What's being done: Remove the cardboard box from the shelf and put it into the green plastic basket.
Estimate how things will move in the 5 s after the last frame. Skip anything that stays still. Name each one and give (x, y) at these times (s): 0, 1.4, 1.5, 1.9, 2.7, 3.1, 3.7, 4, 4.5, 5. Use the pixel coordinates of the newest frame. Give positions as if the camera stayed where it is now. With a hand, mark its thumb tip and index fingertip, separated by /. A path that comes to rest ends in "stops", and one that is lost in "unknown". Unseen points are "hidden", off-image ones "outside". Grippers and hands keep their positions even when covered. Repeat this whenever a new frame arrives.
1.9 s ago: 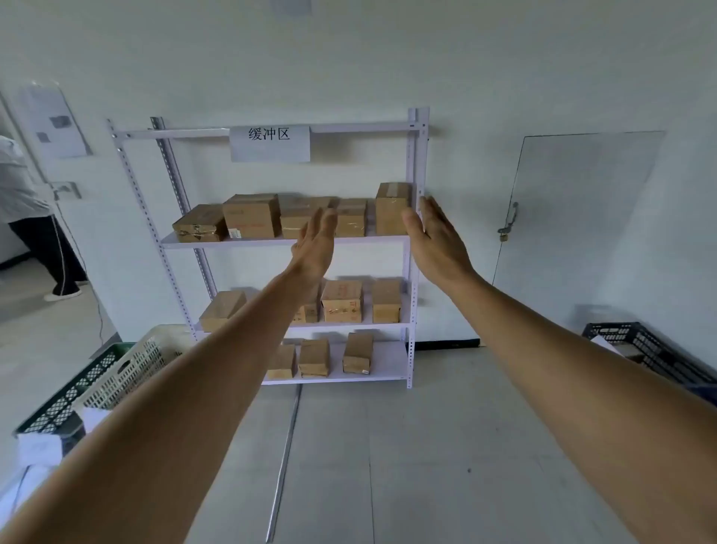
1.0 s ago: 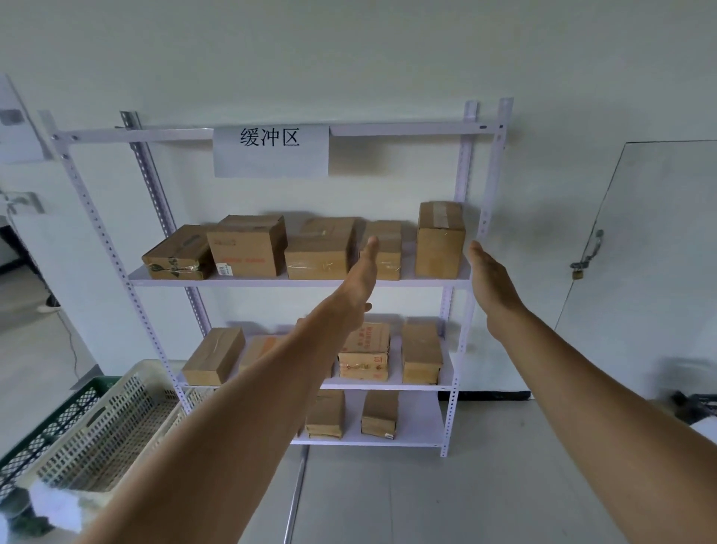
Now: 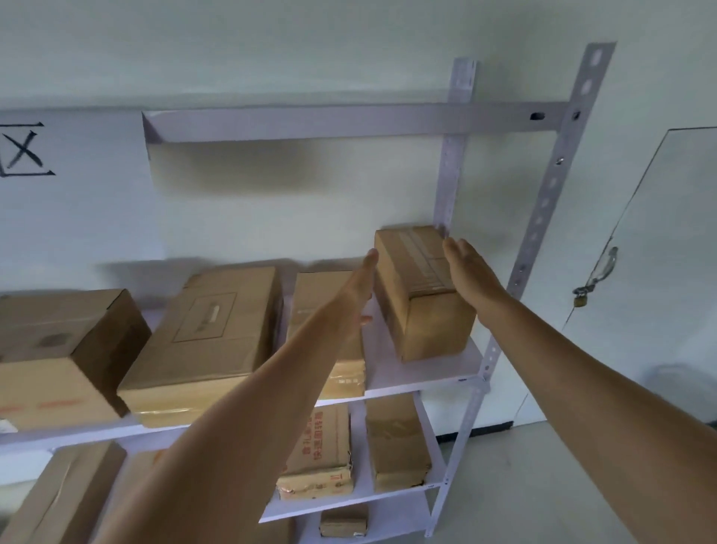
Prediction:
tall cardboard box with red-marked white label: (422, 293) (420, 283) (422, 289) (422, 278) (416, 312) (419, 292) (425, 264) (412, 271) (220, 398) outside
left hand: (377, 249)/(367, 271) (368, 253)/(391, 280) (372, 256)/(389, 285) (376, 250)/(392, 287) (379, 269)/(405, 287) (377, 267)/(405, 274) (376, 258)/(410, 260) (345, 267)/(385, 264) (18, 445)/(161, 385) unknown
right hand: (448, 235)/(454, 233) (479, 240)/(449, 256) (480, 242)/(453, 262) (470, 262)/(463, 272) (461, 269)/(430, 282) (472, 262)/(440, 266) (493, 242)/(451, 236) (496, 239)/(444, 233) (295, 377)/(234, 372) outside

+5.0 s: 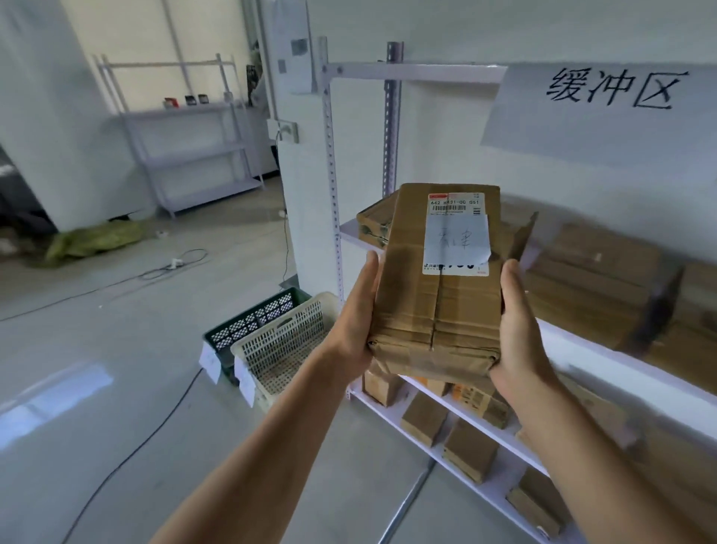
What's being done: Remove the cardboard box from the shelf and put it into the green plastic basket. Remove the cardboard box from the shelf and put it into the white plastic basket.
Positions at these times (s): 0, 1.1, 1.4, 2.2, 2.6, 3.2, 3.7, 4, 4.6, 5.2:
tall cardboard box with red-marked white label: (439, 280) (194, 236) (170, 227) (211, 209) (238, 231) (267, 277) (272, 289) (273, 291) (275, 292) (260, 259)
left hand: (369, 256)/(415, 254) (153, 220)/(183, 227) (140, 214)/(167, 222) (205, 204)/(220, 218) (238, 227)/(248, 240) (269, 275)/(273, 285) (272, 284)/(277, 293) (273, 291)/(272, 294) (273, 292)/(278, 299) (276, 256)/(283, 266)
right hand: (508, 255)/(476, 256) (212, 218)/(221, 229) (185, 212)/(203, 226) (225, 209)/(238, 222) (252, 239)/(261, 255) (279, 286)/(285, 295) (282, 298)/(288, 302) (278, 301)/(285, 303) (280, 303)/(289, 306) (281, 267)/(291, 274)

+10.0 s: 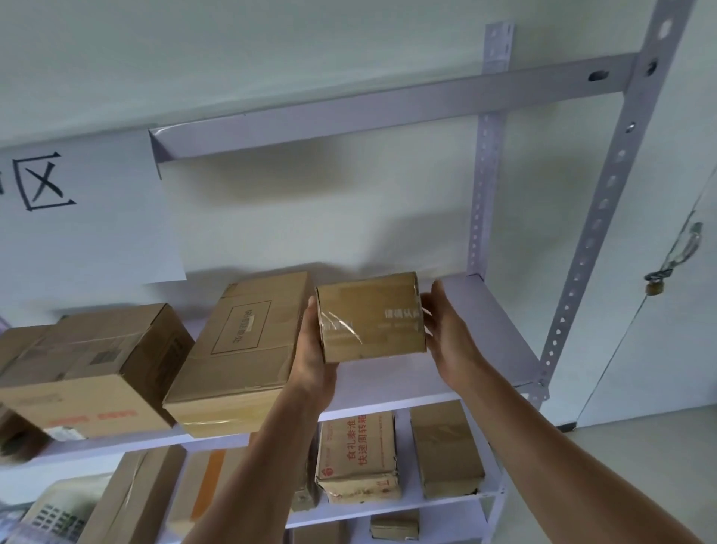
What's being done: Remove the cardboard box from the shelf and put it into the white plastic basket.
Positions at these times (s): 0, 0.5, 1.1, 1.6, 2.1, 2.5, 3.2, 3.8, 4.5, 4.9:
narrow cardboard box with barcode and handwriting: (371, 317) (382, 321) (379, 302) (252, 369) outside outside outside outside outside outside
left hand: (322, 305)/(348, 303) (329, 313)/(362, 311) (316, 316)/(346, 296) (157, 403)/(214, 356) outside outside outside outside outside outside
right hand: (435, 287)/(403, 309) (429, 297)/(403, 297) (432, 290)/(403, 276) (318, 333)/(271, 321) outside outside outside outside outside outside/(84, 537)

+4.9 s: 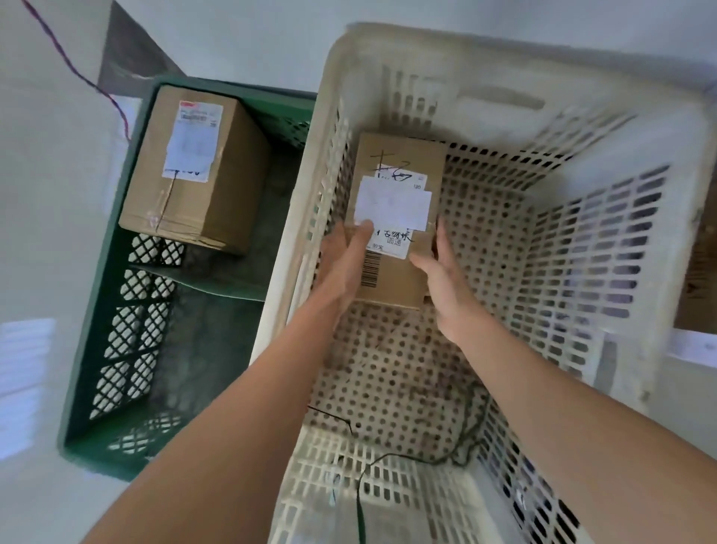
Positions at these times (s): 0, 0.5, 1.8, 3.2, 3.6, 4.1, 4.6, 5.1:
narrow cardboard box with barcode and handwriting: (392, 219) (383, 210) (374, 200) stops
left hand: (371, 213)/(352, 217) (383, 233)/(364, 225) unknown
right hand: (409, 247)/(438, 210) (399, 256)/(420, 215) unknown

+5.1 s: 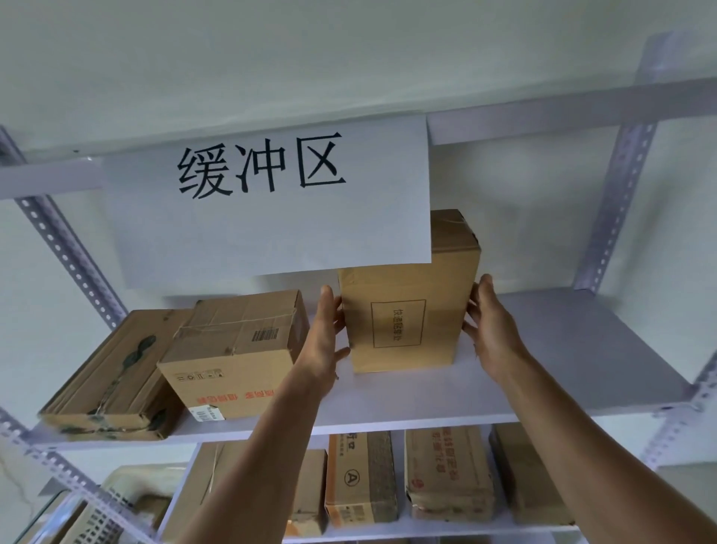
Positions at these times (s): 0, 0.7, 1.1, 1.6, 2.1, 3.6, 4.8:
wide cardboard box with tilted blue-and-white label: (408, 297) (408, 344) (403, 351) (405, 340) (390, 354) outside outside
left hand: (325, 287)/(353, 292) (327, 328)/(371, 325) (319, 329)/(358, 327) (315, 342)/(355, 319) (286, 363)/(328, 335) outside outside
right hand: (482, 277)/(455, 279) (490, 298)/(445, 315) (469, 307)/(434, 331) (472, 315)/(442, 300) (463, 328)/(428, 311) outside outside

